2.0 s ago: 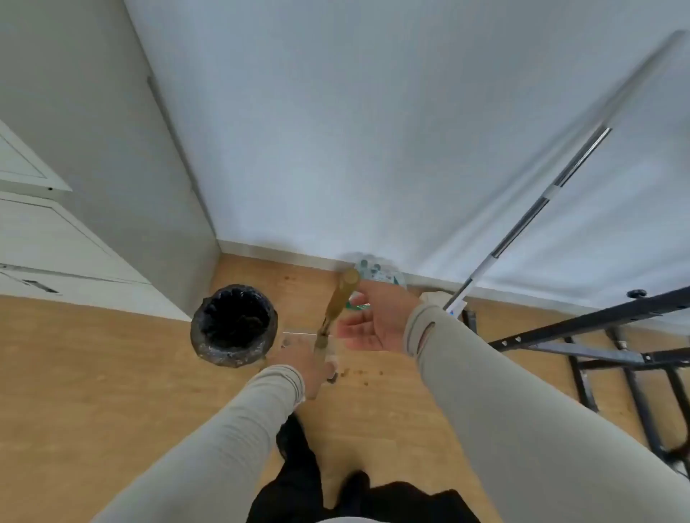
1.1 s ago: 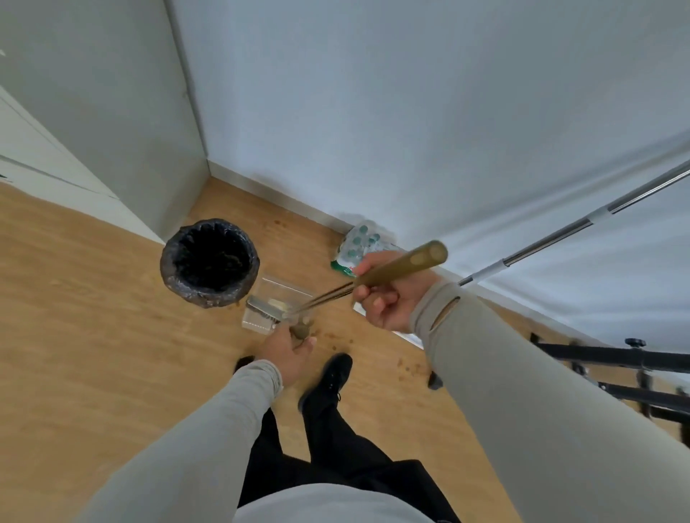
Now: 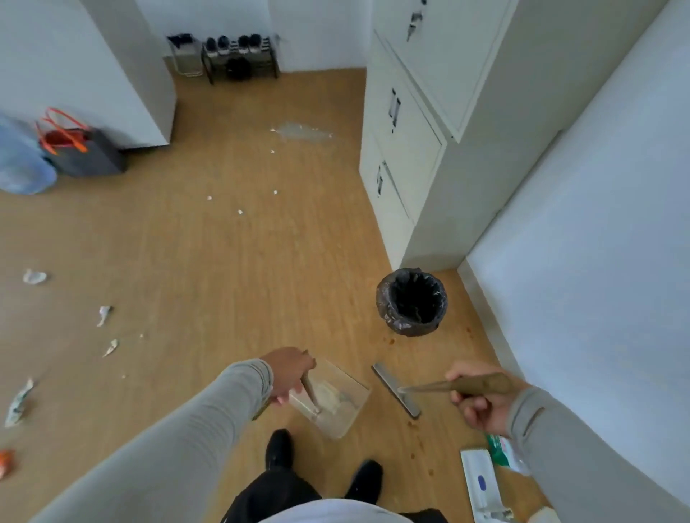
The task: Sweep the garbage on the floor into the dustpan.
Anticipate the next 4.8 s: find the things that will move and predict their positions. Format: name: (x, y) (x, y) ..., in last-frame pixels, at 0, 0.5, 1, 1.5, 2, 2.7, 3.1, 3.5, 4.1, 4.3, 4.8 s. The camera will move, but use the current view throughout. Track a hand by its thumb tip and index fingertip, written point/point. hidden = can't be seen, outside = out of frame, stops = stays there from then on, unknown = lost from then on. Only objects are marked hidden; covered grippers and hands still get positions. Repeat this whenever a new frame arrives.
broom with wooden grip: (433, 386) (253, 340) (173, 340) (171, 287) (187, 232) (204, 154) (202, 130) (202, 109) (180, 124) (183, 119) (174, 108)
clear long-handled dustpan: (327, 397) (154, 438) (18, 391) (39, 349) (82, 274) (126, 173) (139, 146) (154, 123) (144, 126) (139, 122) (120, 115)
small white paper scrap: (239, 211) (239, 211) (239, 211) (239, 211) (239, 211) (239, 211) (239, 211) (239, 211) (150, 120) hidden hidden
left hand: (306, 365)/(304, 378) (100, 419)/(94, 438) outside/(5, 416) outside (31, 285)/(31, 286) (93, 172)/(95, 172) (113, 142)/(115, 144) (138, 125)/(135, 128) (141, 128)/(136, 131) (139, 127)/(134, 127) (110, 117)/(105, 120)
right hand: (445, 380)/(454, 392) (256, 332)/(263, 335) (192, 368)/(197, 379) (189, 312)/(184, 309) (203, 248)/(200, 244) (211, 171)/(206, 166) (208, 141)/(204, 138) (209, 112)/(208, 115) (186, 117)/(189, 125) (184, 112)/(194, 121) (176, 101)/(186, 109)

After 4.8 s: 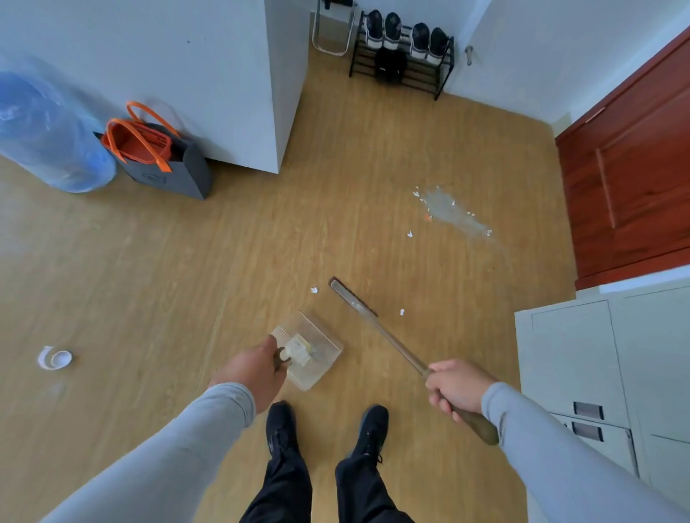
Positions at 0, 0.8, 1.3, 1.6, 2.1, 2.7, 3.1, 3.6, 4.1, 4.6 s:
broom with wooden grip: (403, 352) (350, 326) (439, 355) (495, 352) (501, 370) (558, 313) (587, 253) (538, 194) (499, 185) (509, 187)
clear long-handled dustpan: (304, 350) (285, 314) (339, 324) (408, 321) (428, 313) (473, 288) (494, 219) (467, 169) (461, 161) (463, 158)
left hand: (284, 357)/(272, 359) (268, 304)/(257, 303) (321, 318)/(310, 317) (394, 315)/(383, 312) (416, 310)/(406, 306) (452, 264)/(441, 262) (468, 203)/(457, 200) (455, 161)/(446, 159) (453, 155)/(442, 154) (453, 154)/(445, 152)
right hand: (432, 387)/(427, 367) (373, 357)/(365, 344) (469, 407)/(453, 388) (508, 390)/(497, 394) (544, 412)/(527, 394) (587, 354)/(573, 340) (607, 289)/(590, 282) (563, 216)/(548, 223) (521, 200)/(507, 206) (536, 198)/(521, 206)

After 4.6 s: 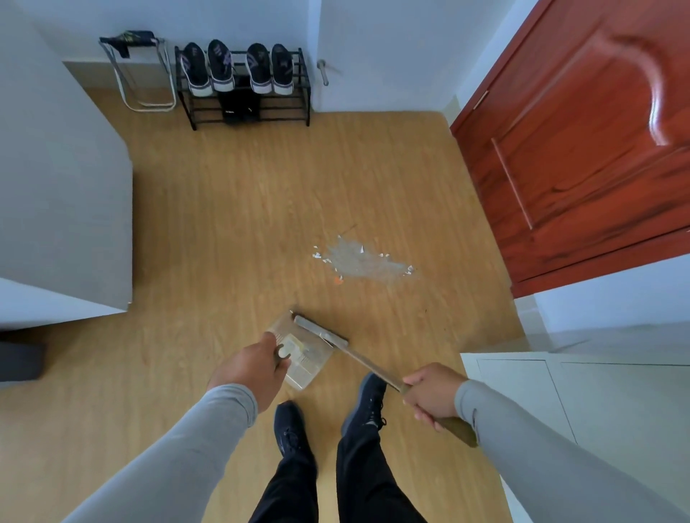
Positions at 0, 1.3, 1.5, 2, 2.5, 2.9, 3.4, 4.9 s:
broom with wooden grip: (377, 370) (434, 307) (438, 316) (515, 286) (506, 307) (506, 295) (511, 298) (486, 297)
clear long-handled dustpan: (300, 352) (349, 291) (351, 293) (409, 288) (422, 281) (423, 281) (417, 278) (416, 277)
small orange scrap: (339, 280) (347, 291) (351, 295) (405, 288) (419, 280) (419, 281) hidden hidden
pile of grey dust with white bits: (361, 261) (361, 261) (361, 261) (361, 261) (432, 226) (430, 231) (432, 220) (406, 218)
left hand: (283, 353)/(270, 355) (327, 287)/(315, 290) (330, 289)/(317, 292) (389, 286)/(379, 287) (403, 279)/(393, 282) (404, 279)/(393, 282) (403, 280)/(392, 280) (412, 277)/(404, 280)
right hand: (412, 400)/(401, 391) (464, 331)/(450, 319) (480, 333)/(458, 322) (544, 315)/(528, 311) (544, 331)/(522, 319) (534, 318)/(516, 314) (561, 319)/(537, 308) (536, 313)/(515, 307)

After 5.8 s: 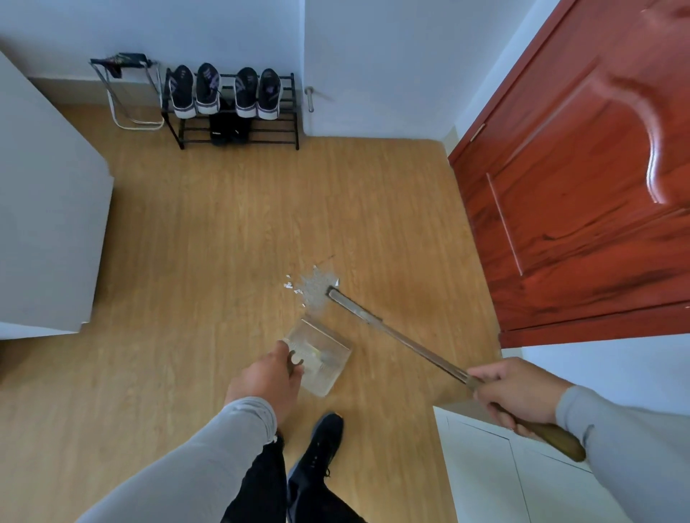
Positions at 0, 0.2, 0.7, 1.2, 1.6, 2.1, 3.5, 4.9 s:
broom with wooden grip: (429, 356) (415, 330) (363, 362) (362, 346) (381, 350) (362, 283) (374, 309) (367, 301)
clear long-handled dustpan: (314, 357) (298, 348) (284, 345) (282, 340) (277, 343) (265, 324) (259, 320) (259, 318)
pile of grey dust with white bits: (315, 287) (315, 287) (290, 281) (291, 283) (283, 280) (288, 273) (252, 276) hidden
left hand: (298, 362)/(286, 363) (272, 354)/(258, 358) (268, 333)/(255, 337) (265, 333)/(251, 336) (259, 340)/(245, 342) (244, 316)/(229, 321) stops
right hand: (484, 398)/(461, 381) (445, 365)/(434, 358) (399, 384)/(390, 378) (392, 370)/(386, 377) (439, 381)/(411, 360) (386, 310)/(380, 306) (415, 328)/(405, 310) (409, 315)/(398, 297)

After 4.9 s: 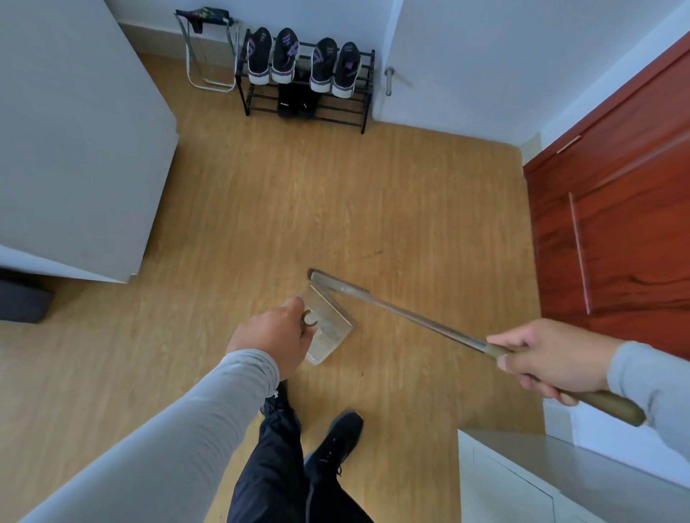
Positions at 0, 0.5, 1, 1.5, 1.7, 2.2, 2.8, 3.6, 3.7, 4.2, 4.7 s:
broom with wooden grip: (447, 331) (428, 359) (487, 391) (356, 457) (387, 454) (354, 363) (417, 387) (388, 368) (371, 370) (402, 411) (357, 450)
clear long-handled dustpan: (323, 325) (332, 335) (322, 356) (273, 390) (257, 393) (259, 356) (259, 361) (265, 358) (267, 358) (260, 361) (265, 382)
left hand: (311, 320)/(295, 320) (310, 318)/(293, 320) (268, 352)/(251, 350) (245, 406)/(225, 404) (224, 403)/(205, 401) (241, 338)/(228, 337) (228, 357)/(211, 354) (244, 345)/(231, 341) (244, 346)/(229, 342) (242, 349)/(228, 346) (247, 373)/(233, 374)
right hand: (502, 361)/(485, 333) (481, 394)/(464, 383) (508, 448)/(493, 430) outside/(380, 491) outside (376, 424)/(375, 399) (462, 455)/(448, 449) (413, 426)/(411, 391) (386, 430)/(386, 401) (439, 485)/(429, 442) (395, 522)/(392, 465)

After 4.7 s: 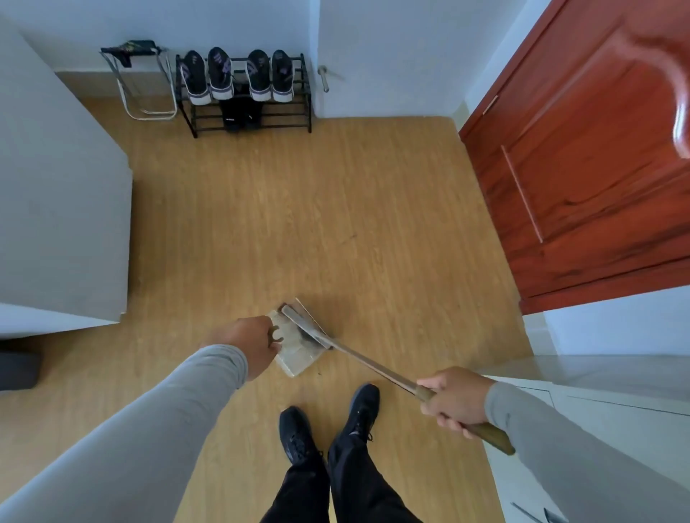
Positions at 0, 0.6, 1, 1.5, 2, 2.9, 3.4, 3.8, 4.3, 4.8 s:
broom with wooden grip: (386, 373) (436, 393) (462, 439) (580, 365) (512, 422) (526, 361) (499, 386) (463, 324) (465, 418) (495, 381)
clear long-handled dustpan: (295, 341) (332, 361) (334, 372) (399, 389) (420, 413) (358, 444) (336, 449) (347, 409) (331, 419) (341, 429)
left hand: (279, 337)/(267, 342) (313, 361)/(302, 369) (306, 372)/(301, 373) (354, 407)/(349, 408) (381, 433)/(375, 435) (286, 502)/(283, 495) (270, 514)/(269, 517) (301, 436)/(296, 440) (302, 419)/(294, 419) (316, 425)/(306, 430)
right hand: (430, 411)/(416, 378) (461, 454)/(451, 439) (512, 508)/(495, 463) (586, 409)/(578, 412) (529, 470)/(520, 469) (527, 389)/(524, 398) (534, 440)/(522, 423) (478, 354)/(476, 365) (525, 481)/(511, 473) (509, 411)/(511, 421)

